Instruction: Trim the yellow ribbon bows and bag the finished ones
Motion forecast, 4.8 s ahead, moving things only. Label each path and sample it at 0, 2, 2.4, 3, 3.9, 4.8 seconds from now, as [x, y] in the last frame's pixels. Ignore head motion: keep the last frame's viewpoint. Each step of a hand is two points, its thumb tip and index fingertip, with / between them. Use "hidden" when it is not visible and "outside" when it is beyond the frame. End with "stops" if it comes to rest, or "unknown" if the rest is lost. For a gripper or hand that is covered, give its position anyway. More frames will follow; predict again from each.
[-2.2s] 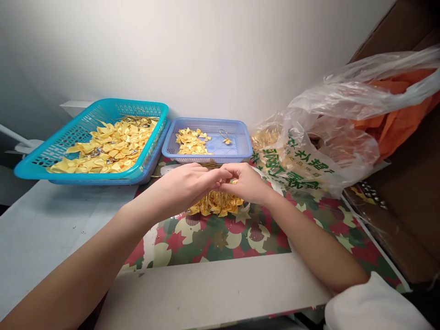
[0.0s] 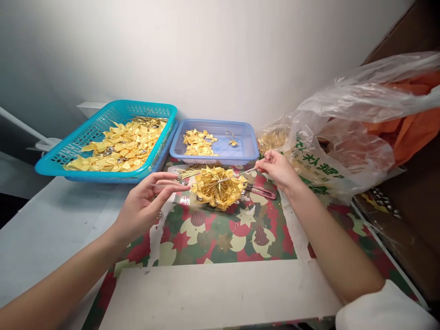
large tied bundle of yellow bows: [219, 187] [172, 185] stops
handful of yellow ribbon bows: hidden [301, 154] [299, 157] [367, 199] [235, 210] [246, 210]
left hand: [176, 188]/[179, 181] [194, 225]/[204, 233] [215, 250]/[224, 254] [247, 221]/[246, 201] [218, 234]/[218, 206] [219, 233]/[231, 223]
right hand: [254, 163]/[268, 159] [305, 167]/[295, 160] [298, 163]/[291, 157] [367, 200]/[353, 197] [342, 174]/[334, 175] [244, 186]/[245, 189]

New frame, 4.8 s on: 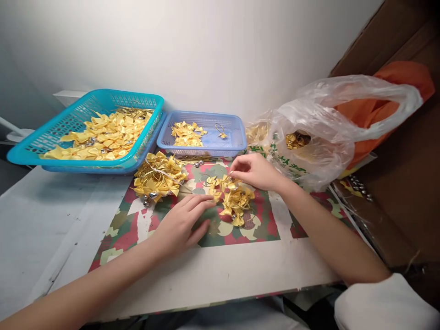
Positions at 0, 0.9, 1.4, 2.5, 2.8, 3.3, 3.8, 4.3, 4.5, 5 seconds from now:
small bunch of yellow bows with gold loops: hidden [219, 180] hidden [217, 174] [220, 176] [220, 179] [221, 179] [220, 181] [222, 181] [217, 169]
left hand: [207, 219]/[218, 210] [224, 166]/[218, 177] unknown
right hand: [230, 175]/[231, 178] [236, 165]/[232, 160] [236, 165]/[234, 169] [237, 167]/[239, 169] [231, 171]/[229, 174] [228, 176]/[223, 178] [243, 200]/[238, 192] [230, 176]/[227, 180] [229, 179]/[229, 177] [230, 198]/[230, 199]

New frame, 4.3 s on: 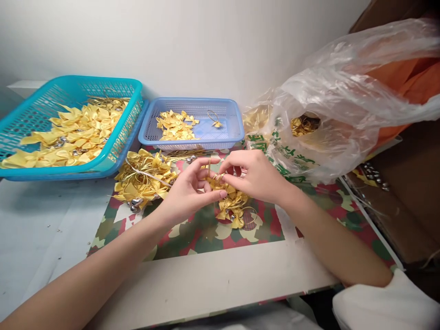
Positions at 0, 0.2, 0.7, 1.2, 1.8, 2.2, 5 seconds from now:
handful of yellow ribbon bows: [233, 205] [233, 205] [224, 203] [228, 202] [229, 200] [222, 207] [222, 207]
small bunch of yellow bows with gold loops: [214, 181] [215, 181] [208, 168] [203, 161] [190, 150] [190, 150] [202, 166]
left hand: [226, 190]/[219, 162] [222, 178]/[217, 161] [190, 159]/[190, 147] [192, 153]/[185, 141] [174, 146]/[165, 130] [174, 148]/[163, 133] [194, 158]/[193, 155]
right hand: [225, 175]/[222, 179] [224, 178]/[224, 176] [227, 198]/[227, 200] [247, 181]/[245, 182] [238, 176]/[236, 176] [236, 174]/[236, 175] [318, 116]/[319, 119]

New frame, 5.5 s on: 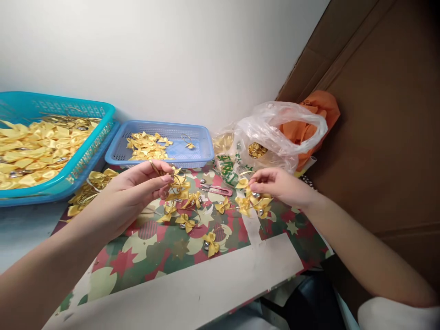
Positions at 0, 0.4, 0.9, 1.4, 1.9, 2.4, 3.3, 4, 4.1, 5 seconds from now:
pink thread snips: [217, 190] [217, 190] [217, 190] [217, 190] [217, 190] [217, 190] [217, 190] [220, 196] [217, 193] [262, 174]
small bunch of yellow bows with gold loops: [179, 184] [175, 187] [175, 189] [176, 188] [177, 188] [176, 188] [175, 209] [168, 257] [164, 265] outside
small clump of yellow ribbon bows: [252, 200] [212, 210] [209, 209] [210, 205] [212, 205] [215, 206] hidden hidden hidden hidden
left hand: [173, 177]/[170, 174] [171, 178]/[168, 176] [170, 179]/[168, 175] [173, 178]/[169, 175] [172, 179]/[169, 175] [173, 180]/[169, 175] [178, 197]/[178, 195] [173, 242]/[174, 225] [174, 244]/[175, 229] outside
right hand: [247, 189]/[250, 188] [202, 200]/[209, 200] [201, 197]/[207, 198] [203, 192]/[208, 194] [207, 191]/[211, 192] [207, 193]/[212, 192] [268, 152]/[270, 146] [231, 197]/[226, 199] [225, 190]/[221, 190] [257, 189]/[255, 179]

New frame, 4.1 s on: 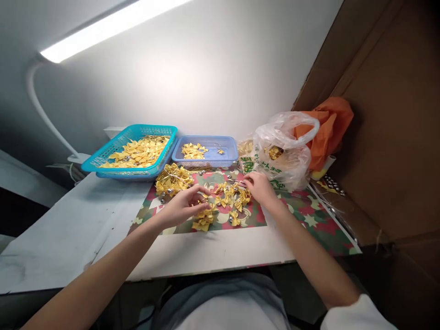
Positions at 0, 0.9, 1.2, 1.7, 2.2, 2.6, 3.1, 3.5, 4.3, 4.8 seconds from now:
pink thread snips: [239, 183] [272, 164] [227, 246] [239, 244] [240, 240] [232, 250] [231, 240] stops
small bunch of yellow bows with gold loops: [203, 217] [190, 254] [203, 262] [212, 251] [209, 249] [210, 249] [208, 250] [211, 254] [212, 253] [211, 248]
left hand: [210, 204]/[210, 198] [173, 242]/[173, 231] [196, 266]/[193, 250] [203, 250]/[204, 235] [212, 257]/[200, 237] [213, 257]/[206, 237] [213, 259]/[206, 237] [215, 265]/[205, 246] [218, 263]/[206, 249] [213, 256]/[212, 240]
right hand: [246, 181]/[243, 181] [268, 174]/[268, 168] [208, 264]/[214, 242] [214, 254]/[214, 240] [227, 252]/[235, 229] [226, 266]/[233, 254] [228, 250]/[230, 246] [228, 249]/[228, 241] [224, 245]/[229, 246] [226, 249]/[230, 244]

